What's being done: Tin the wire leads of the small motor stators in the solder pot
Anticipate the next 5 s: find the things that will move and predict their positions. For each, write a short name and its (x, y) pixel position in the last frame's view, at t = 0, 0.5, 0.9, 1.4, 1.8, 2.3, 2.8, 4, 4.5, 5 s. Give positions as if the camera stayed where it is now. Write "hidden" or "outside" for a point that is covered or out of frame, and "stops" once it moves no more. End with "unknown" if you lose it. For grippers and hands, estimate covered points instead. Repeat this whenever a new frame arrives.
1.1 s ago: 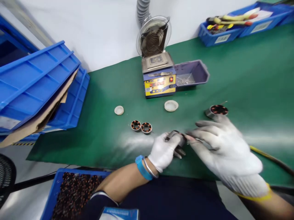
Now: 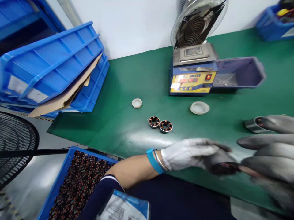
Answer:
small motor stator with copper windings: hidden (219, 151) (203, 137) (221, 152) (226, 157) (220, 165) (230, 172) (228, 148) (217, 107) (221, 99)

